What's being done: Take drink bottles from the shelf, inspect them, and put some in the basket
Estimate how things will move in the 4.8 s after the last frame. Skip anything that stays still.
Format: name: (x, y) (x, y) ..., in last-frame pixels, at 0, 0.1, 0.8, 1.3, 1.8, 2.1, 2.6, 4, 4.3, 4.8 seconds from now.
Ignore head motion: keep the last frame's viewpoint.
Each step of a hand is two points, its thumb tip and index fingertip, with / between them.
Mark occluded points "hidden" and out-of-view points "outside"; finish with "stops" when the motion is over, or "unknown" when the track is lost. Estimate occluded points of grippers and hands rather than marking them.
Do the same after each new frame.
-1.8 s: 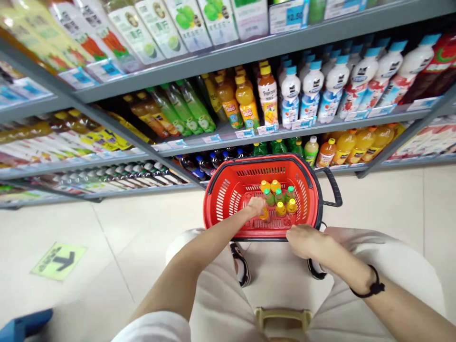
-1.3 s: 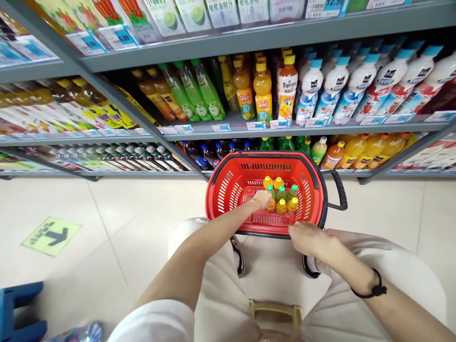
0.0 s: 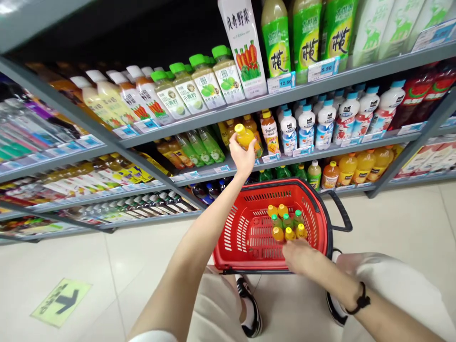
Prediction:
Qoo orange juice bottle: (247, 139) (243, 142) (230, 219) (238, 223) (242, 213) (246, 216) (248, 215) (233, 205) (230, 207) (232, 211)
left hand: (253, 138)/(237, 131) (247, 146)/(231, 140) (228, 198)/(231, 190) (236, 202)/(239, 191) (242, 202)/(227, 176) (248, 203)/(231, 178) (252, 201)/(239, 180) (223, 175)/(227, 181) (208, 177)/(221, 178) (194, 180)/(218, 177)
right hand: (291, 254)/(289, 256) (286, 232)/(285, 233) (231, 232)/(232, 230) (237, 232)/(237, 241) (253, 211)/(233, 239) (256, 211)/(238, 238) (259, 211)/(243, 240) (248, 215)/(232, 239) (242, 219)/(231, 229) (242, 237)/(248, 210)

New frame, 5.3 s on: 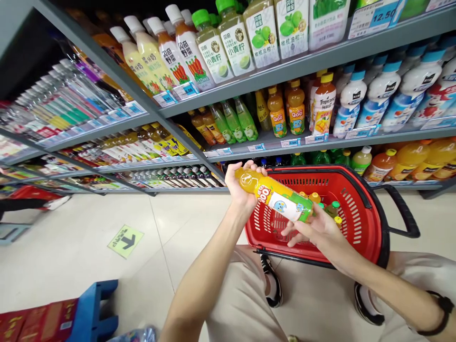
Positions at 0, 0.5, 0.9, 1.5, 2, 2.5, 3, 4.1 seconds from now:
Qoo orange juice bottle: (275, 195) (278, 193) (276, 196) (277, 202) (277, 198) (279, 196) (282, 202) (290, 211)
left hand: (242, 164)/(247, 165) (242, 160)/(261, 153) (242, 160)/(261, 153) (248, 165)/(252, 166) (251, 163)/(257, 166) (246, 161)/(259, 161) (248, 163)/(263, 164) (293, 201)/(280, 204)
right hand: (295, 220)/(293, 205) (301, 217)/(300, 197) (294, 228)/(301, 197) (294, 233)/(299, 203) (301, 206)/(294, 214) (297, 218)/(303, 200) (296, 225)/(304, 201) (331, 247)/(333, 242)

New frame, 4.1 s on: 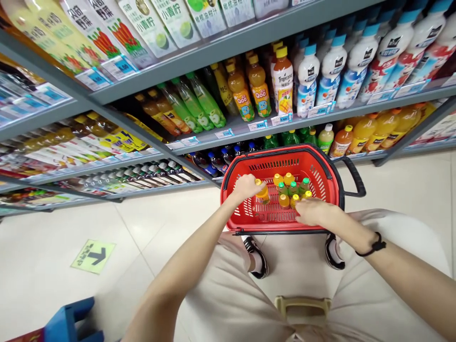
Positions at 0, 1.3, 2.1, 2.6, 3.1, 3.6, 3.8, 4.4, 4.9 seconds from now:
Qoo orange juice bottle: (262, 192) (277, 200) (277, 200) (277, 200) (277, 200) hidden hidden hidden hidden
Qoo orange juice bottle: (241, 93) (241, 93) (241, 93) (238, 90) (232, 98) (234, 184) (238, 186) (236, 189) (233, 186)
left hand: (266, 183)/(254, 187) (278, 203)/(275, 200) (269, 137)/(269, 139) (247, 98)/(231, 89) (244, 103)/(228, 102) (220, 159)/(236, 159) (229, 169)/(238, 169) (228, 173)/(231, 170) (211, 170)/(219, 157)
right hand: (298, 217)/(301, 212) (320, 218)/(318, 216) (301, 226)/(295, 224) (299, 232)/(291, 228) unknown

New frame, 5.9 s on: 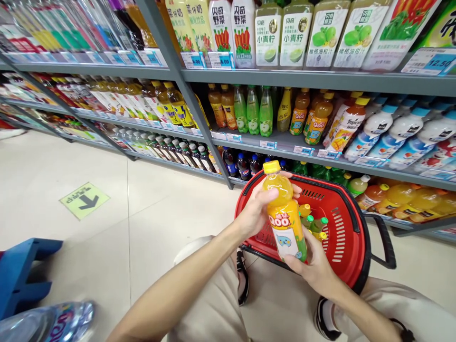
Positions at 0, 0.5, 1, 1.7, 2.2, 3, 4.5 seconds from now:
Qoo orange juice bottle: (284, 215) (292, 214) (282, 204) (276, 212) (274, 206) (277, 210) (277, 211)
left hand: (281, 191)/(292, 178) (275, 174)/(284, 172) (263, 161)/(276, 161) (261, 167)/(269, 169) (256, 167)/(260, 172) (253, 166)/(264, 170) (241, 162)/(261, 166)
right hand: (282, 255)/(286, 233) (311, 234)/(290, 245) (308, 226)/(289, 227) (307, 219)/(284, 228) (303, 222)/(282, 236) (291, 243)/(294, 220) (295, 244)/(301, 215)

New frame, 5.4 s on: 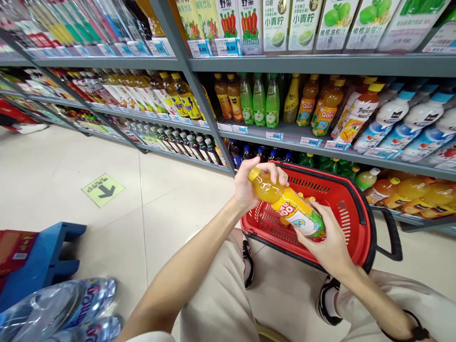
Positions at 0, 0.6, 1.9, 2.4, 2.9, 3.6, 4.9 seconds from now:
Qoo orange juice bottle: (286, 203) (307, 201) (285, 216) (283, 215) (284, 216) (284, 216) hidden
Qoo orange juice bottle: (328, 108) (328, 108) (328, 108) (328, 108) (328, 108) (327, 112) (303, 199)
left hand: (259, 153)/(273, 181) (289, 181)/(288, 185) (282, 217)/(280, 213) (278, 216)/(277, 211) (281, 213)/(279, 207) (335, 111)/(331, 86) (329, 171)/(311, 162)
right hand: (299, 227)/(308, 201) (310, 219)/(316, 199) (341, 254)/(333, 245) (317, 240)/(311, 236) (304, 237)/(299, 235) (296, 230)/(292, 226) (332, 198)/(305, 208)

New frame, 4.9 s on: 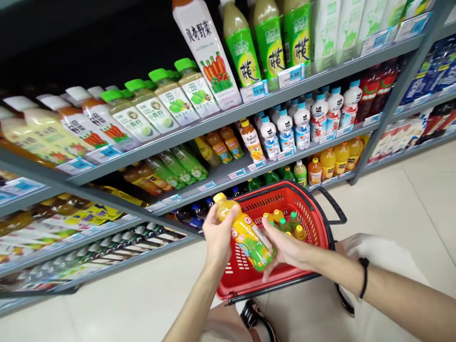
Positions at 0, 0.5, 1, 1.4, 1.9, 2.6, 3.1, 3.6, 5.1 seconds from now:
Qoo orange juice bottle: (246, 234) (252, 245) (252, 256) (252, 259) (253, 259) (253, 258) (239, 250) (226, 241) (226, 248)
left hand: (240, 205)/(230, 202) (244, 224)/(242, 214) (255, 236)/(242, 227) (254, 236)/(238, 231) (255, 236)/(240, 232) (255, 236)/(240, 233) (234, 226)/(223, 221) (199, 214)/(206, 213) (195, 220)/(200, 226)
right hand: (260, 222)/(247, 245) (258, 230)/(245, 242) (255, 237)/(243, 256) (257, 241)/(242, 263) (259, 242)/(242, 264) (258, 242)/(242, 263) (252, 241)/(239, 257) (247, 269)/(248, 239) (251, 278)/(255, 242)

